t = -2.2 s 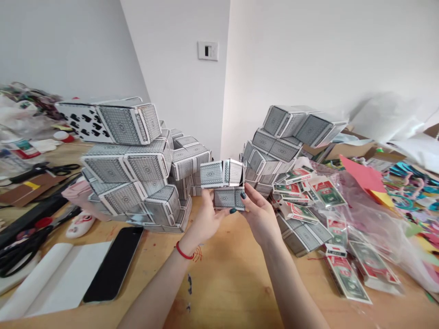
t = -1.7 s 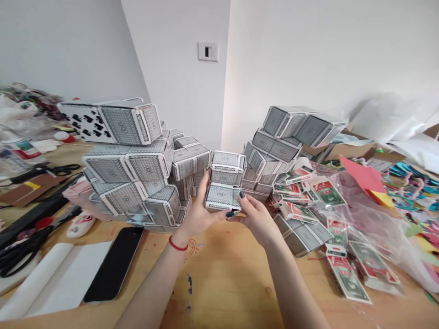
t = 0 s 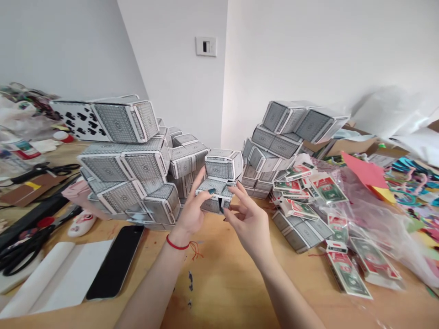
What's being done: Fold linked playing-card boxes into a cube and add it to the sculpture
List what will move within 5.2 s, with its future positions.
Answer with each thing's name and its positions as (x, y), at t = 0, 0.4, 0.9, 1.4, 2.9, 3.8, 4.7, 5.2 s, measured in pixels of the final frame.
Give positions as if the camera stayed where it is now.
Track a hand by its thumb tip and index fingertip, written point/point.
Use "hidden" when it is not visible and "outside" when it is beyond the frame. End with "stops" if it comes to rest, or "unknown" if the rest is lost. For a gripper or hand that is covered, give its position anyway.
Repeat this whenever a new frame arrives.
linked gray playing-card boxes: (220, 181) (220, 180) (221, 182) (222, 181) (226, 185) (224, 215) (218, 217) (219, 217)
left hand: (212, 191)/(205, 168) (211, 192)/(203, 168) (211, 188)/(204, 169) (210, 187)/(206, 169) (204, 182)/(215, 177) unknown
right hand: (226, 211)/(228, 189) (225, 212)/(226, 187) (230, 207)/(225, 187) (233, 208)/(226, 190) (232, 211)/(222, 199) (236, 201)/(230, 191) (232, 210)/(224, 203) (230, 209)/(224, 199)

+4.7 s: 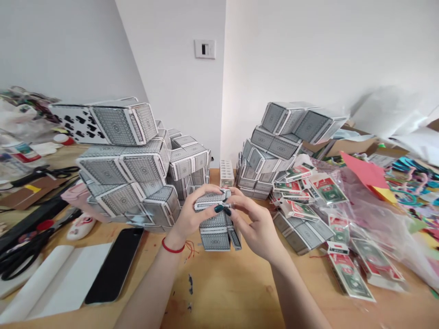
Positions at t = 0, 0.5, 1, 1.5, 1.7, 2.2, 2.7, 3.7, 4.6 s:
linked gray playing-card boxes: (217, 219) (218, 219) (217, 221) (209, 215) stops
left hand: (221, 206)/(222, 195) (217, 204)/(217, 196) (216, 200)/(215, 194) (198, 185)/(203, 189) (199, 186)/(205, 187) (201, 185)/(207, 187) (196, 183)/(204, 184) (201, 185)/(206, 187) (202, 185)/(205, 188)
right hand: (232, 212)/(223, 205) (229, 210)/(223, 201) (228, 210)/(221, 192) (213, 243)/(217, 194) (214, 247)/(212, 198) (230, 245)/(216, 197) (221, 242)/(208, 209) (230, 227)/(212, 209) (224, 219)/(210, 208)

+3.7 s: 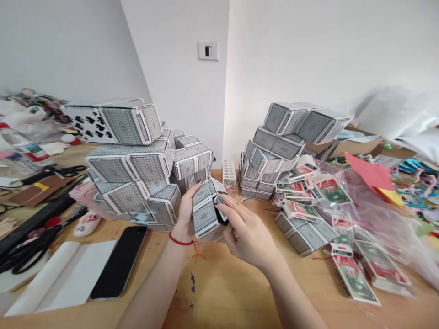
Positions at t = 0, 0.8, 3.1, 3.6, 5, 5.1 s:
linked gray playing-card boxes: (211, 209) (211, 211) (223, 211) stops
right hand: (232, 226)/(215, 208) (227, 218)/(213, 207) (237, 207)/(234, 185) (240, 207)/(233, 185) (237, 209)/(229, 197) (235, 211)/(227, 195)

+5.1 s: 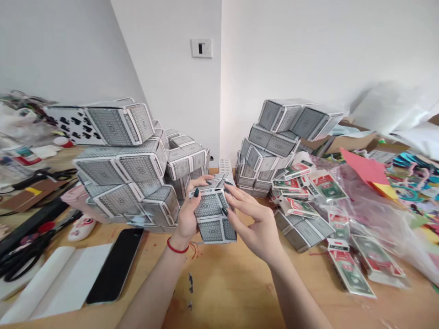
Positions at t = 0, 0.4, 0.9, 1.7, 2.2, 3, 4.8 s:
linked gray playing-card boxes: (215, 211) (215, 210) (208, 206) (209, 206) (206, 205) (200, 199) (211, 186)
left hand: (201, 193)/(208, 188) (200, 192)/(206, 187) (190, 188)/(198, 183) (189, 188)/(198, 184) (183, 186)/(194, 182) (178, 185)/(188, 180) (204, 188)/(198, 176)
right hand: (230, 210)/(221, 194) (231, 209)/(223, 202) (220, 218)/(217, 200) (228, 219)/(219, 197) (219, 219)/(212, 198) (218, 216)/(210, 191) (220, 210)/(214, 194)

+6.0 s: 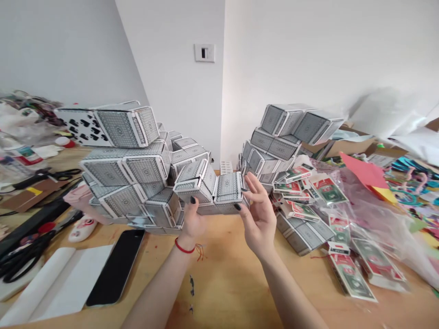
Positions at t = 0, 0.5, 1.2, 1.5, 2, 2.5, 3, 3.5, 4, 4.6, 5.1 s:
linked gray playing-card boxes: (213, 189) (213, 194) (212, 196) (211, 195) (221, 197) (219, 201) (220, 203) (227, 207) (230, 206) (228, 216) (225, 212)
left hand: (191, 196)/(200, 182) (191, 209)/(201, 186) (191, 212)/(205, 187) (185, 208)/(191, 187) (195, 201)/(205, 187) (193, 201)/(191, 178) (202, 199)/(201, 195) (222, 230)/(215, 184) (221, 223)/(215, 191) (230, 223)/(225, 190) (226, 217)/(219, 187)
right hand: (242, 205)/(242, 197) (244, 206)/(250, 208) (245, 206)/(255, 212) (234, 210)/(251, 188) (234, 206)/(246, 195) (237, 207)/(233, 191) (238, 210)/(237, 201) (237, 223)/(238, 207) (242, 211)/(259, 176) (233, 219)/(235, 185) (234, 225)/(234, 187)

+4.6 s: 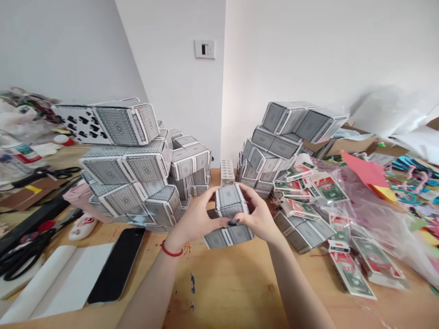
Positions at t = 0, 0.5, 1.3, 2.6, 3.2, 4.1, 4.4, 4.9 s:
linked gray playing-card boxes: (229, 215) (226, 211) (218, 203) (224, 194) (218, 186) (223, 184) (235, 181) (244, 222)
left hand: (231, 221)/(226, 188) (227, 215)/(220, 186) (217, 201)/(207, 178) (227, 198)/(222, 185) (221, 192)/(222, 183) (227, 199)/(227, 189) (225, 199)/(226, 185) (238, 240)/(228, 211)
right hand: (234, 217)/(236, 183) (235, 224)/(235, 185) (235, 212)/(234, 186) (236, 207)/(231, 191) (229, 213)/(223, 198) (229, 213)/(227, 194) (239, 209)/(232, 195) (245, 236)/(249, 207)

